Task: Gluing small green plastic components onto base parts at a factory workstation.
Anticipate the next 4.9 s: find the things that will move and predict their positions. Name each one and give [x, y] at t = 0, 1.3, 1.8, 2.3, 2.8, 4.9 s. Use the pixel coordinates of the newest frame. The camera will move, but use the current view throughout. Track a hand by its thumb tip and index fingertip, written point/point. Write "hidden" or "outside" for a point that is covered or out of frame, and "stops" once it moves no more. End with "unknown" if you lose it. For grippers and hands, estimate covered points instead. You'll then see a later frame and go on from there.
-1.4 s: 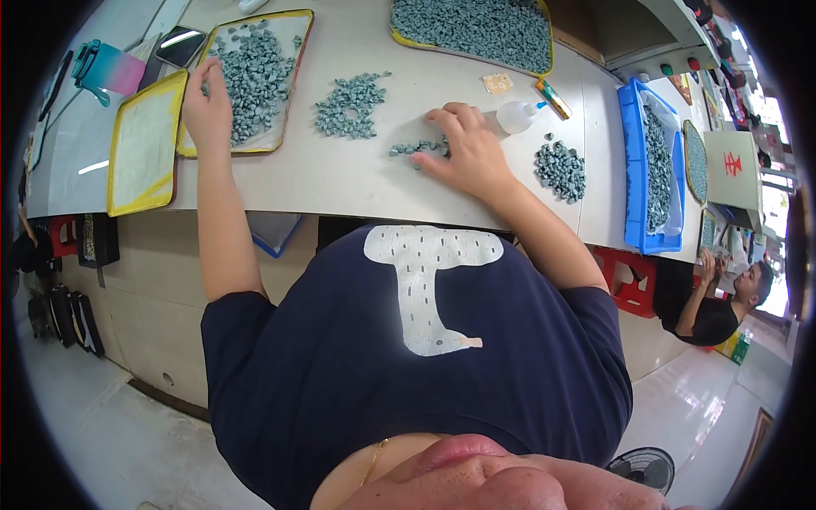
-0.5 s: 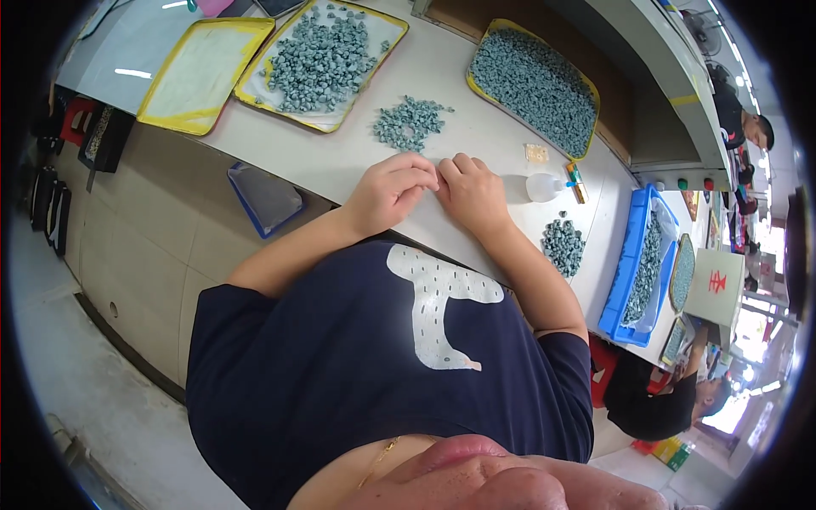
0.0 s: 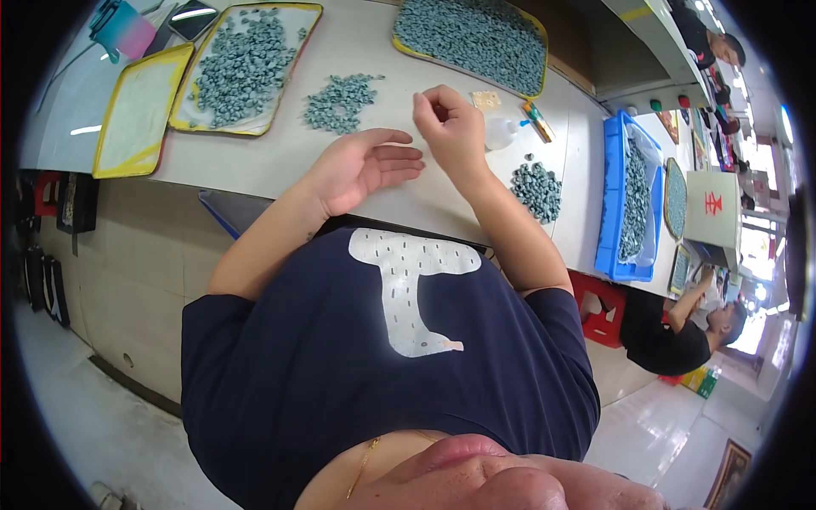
left hand: [390, 133]/[408, 137] [202, 28]/[199, 36] [323, 25]/[304, 1] [353, 94]/[330, 63] [332, 93]/[319, 72] [251, 15]/[243, 6]
right hand: [405, 109]/[413, 112] [414, 176]/[402, 160] [557, 218]/[565, 203] [518, 342]/[521, 342] [475, 306]/[476, 293] [481, 256]/[483, 256]

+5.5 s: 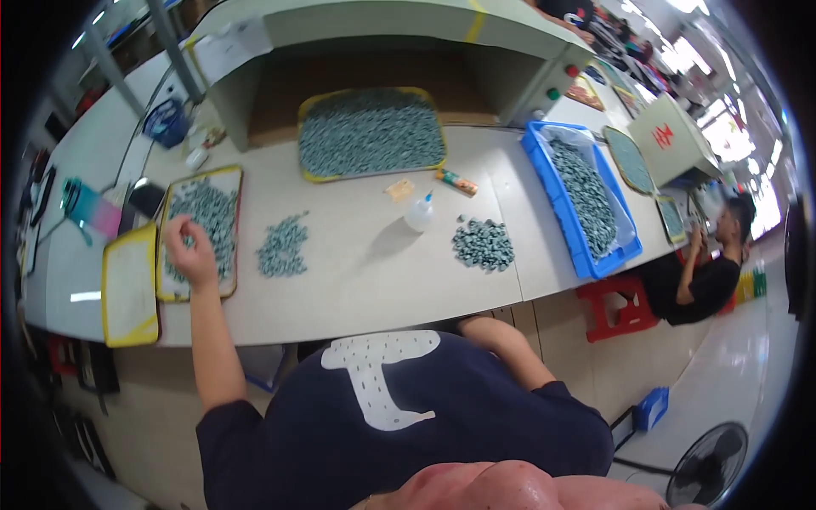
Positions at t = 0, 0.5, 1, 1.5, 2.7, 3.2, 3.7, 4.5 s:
clear squeeze bottle with blue nozzle: [420, 215] [420, 215] [420, 215] [420, 215] [420, 215] [425, 202] [439, 182] [439, 182]
yellowish rectangular block with white patch: hidden hidden hidden [197, 124] [180, 150] [176, 164] [343, 207] [360, 215]
small round translucent cup: hidden hidden hidden hidden hidden hidden [321, 204] [354, 214]
left hand: [186, 223]/[185, 217] [172, 180]/[168, 173] [193, 127]/[181, 130] [180, 129]/[173, 135] [176, 154]/[166, 142] [156, 174]/[151, 170] [326, 201]/[320, 198] [355, 227]/[351, 205]
right hand: [455, 344]/[460, 341] [470, 266]/[461, 261] [486, 227]/[480, 219] [465, 221]/[459, 213] [423, 223]/[435, 185] [412, 198]/[421, 183] [434, 169]/[448, 152] [376, 205]/[370, 200]

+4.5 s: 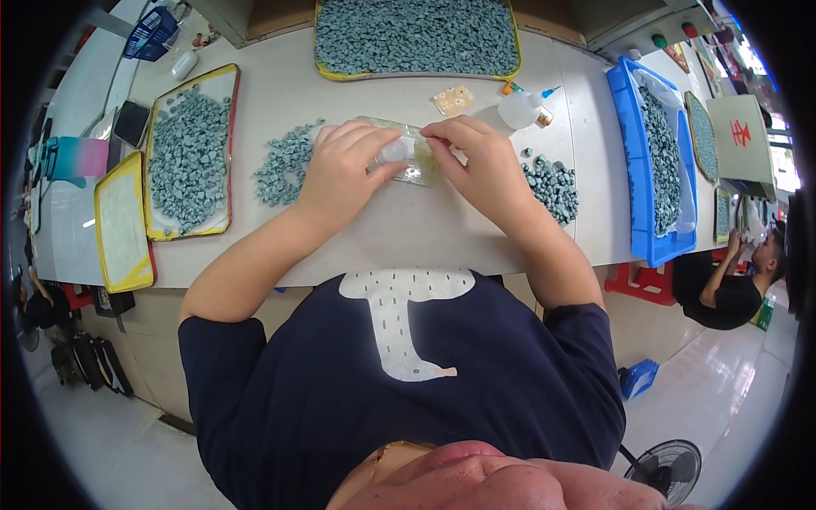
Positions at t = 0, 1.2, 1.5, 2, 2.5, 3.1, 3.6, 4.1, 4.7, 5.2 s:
yellowish rectangular block with white patch: [408, 154] [395, 146] [390, 150] [377, 150] [370, 151] [391, 155] [395, 164] [389, 166] stops
small round translucent cup: [398, 149] [390, 145] [388, 146] [379, 149] [375, 150] [388, 152] [399, 164] [394, 157] stops
left hand: [398, 169]/[395, 136] [393, 159]/[387, 132] [388, 158]/[384, 134] [382, 162]/[380, 137] [379, 165]/[376, 138] [390, 173]/[386, 140] [407, 185]/[397, 154] [401, 177]/[394, 146] [394, 177]/[387, 150] [394, 175]/[387, 148]
right hand: [438, 144]/[429, 132] [416, 157]/[404, 139] [423, 165]/[402, 146] [415, 164]/[417, 160] [420, 168]/[421, 165] [420, 138]/[411, 125] [418, 160]/[413, 149] [402, 152]/[403, 143] [401, 151]/[395, 144] [410, 149]/[402, 138]

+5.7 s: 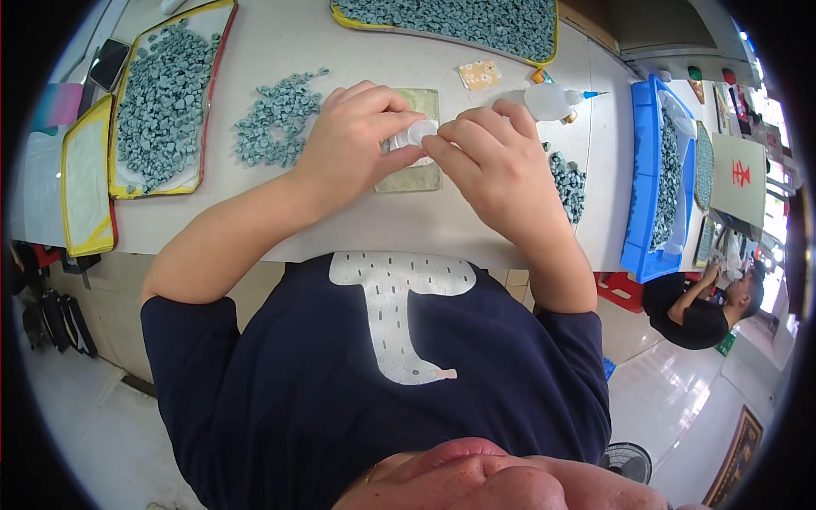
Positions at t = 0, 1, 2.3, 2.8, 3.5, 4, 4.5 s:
small round translucent cup: [422, 133] [418, 130] [410, 128] [410, 132] [416, 132] [460, 121] [435, 126]
left hand: [414, 152]/[420, 122] [408, 148]/[413, 121] [399, 151]/[406, 121] [407, 152]/[403, 121] [413, 153]/[404, 124] [438, 144]/[437, 112] [422, 127]/[422, 117]
right hand: [453, 159]/[437, 140] [440, 153]/[433, 137] [429, 161]/[423, 147] [437, 133]/[434, 125] [467, 109]/[468, 99] [485, 116]/[470, 118] [463, 129]/[454, 125]

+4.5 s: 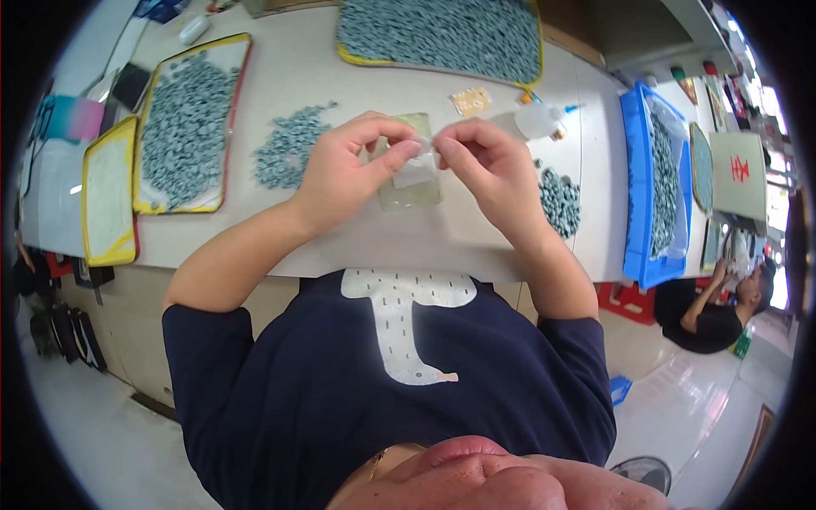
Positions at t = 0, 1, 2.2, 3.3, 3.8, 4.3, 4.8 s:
yellowish rectangular block with white patch: [408, 163] [408, 163] [430, 160] [397, 163] stops
small round translucent cup: [420, 148] [432, 189] [445, 143] [408, 142] stops
white glue bottle with red label: hidden hidden hidden hidden outside [414, 189] [480, 159]
white pointed bottle cap: hidden hidden hidden hidden hidden [357, 130] [313, 81]
left hand: [409, 149]/[410, 142] [187, 277]/[183, 266] [419, 185]/[460, 109] outside unknown
right hand: [442, 149]/[436, 146] [476, 188]/[471, 174] [484, 158]/[479, 123] [462, 153]/[440, 123] [473, 161]/[457, 128] [403, 207]/[420, 135] [470, 180]/[479, 136]

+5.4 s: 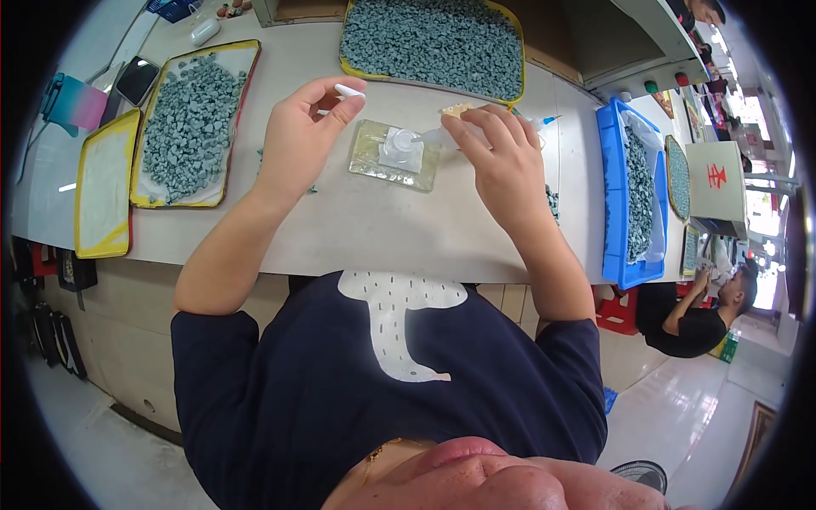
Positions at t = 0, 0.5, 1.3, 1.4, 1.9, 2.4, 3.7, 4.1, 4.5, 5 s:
yellowish rectangular block with white patch: [395, 156] [395, 156] [395, 156] [395, 156] [395, 156] [395, 156] [407, 120] [406, 109] stops
small round translucent cup: [402, 142] [402, 142] hidden hidden hidden hidden [410, 104] [407, 96] stops
white glue bottle with red label: [456, 136] [454, 118] [417, 113] [415, 115] [414, 106] [426, 86] [289, 56] [300, 54] stops
white pointed bottle cap: [349, 92] [338, 81] [365, 86] [367, 82] [369, 57] [388, 38] [277, 33] [287, 28] stops
left hand: [359, 98]/[360, 90] [348, 87]/[350, 79] [364, 86]/[375, 76] [368, 83]/[379, 73] [374, 64]/[385, 50] [415, 101]/[406, 70] [297, 64]/[276, 54] [347, 110]/[349, 99] [346, 119]/[348, 112] [409, 137]/[411, 127]
right hand: [474, 142]/[451, 118] [453, 132]/[449, 100] [405, 130]/[406, 90] [408, 128]/[406, 91] [407, 114]/[403, 78] [425, 102]/[437, 72] [433, 147]/[452, 91] [540, 180]/[533, 168] [519, 170]/[512, 157] [439, 136]/[433, 120]

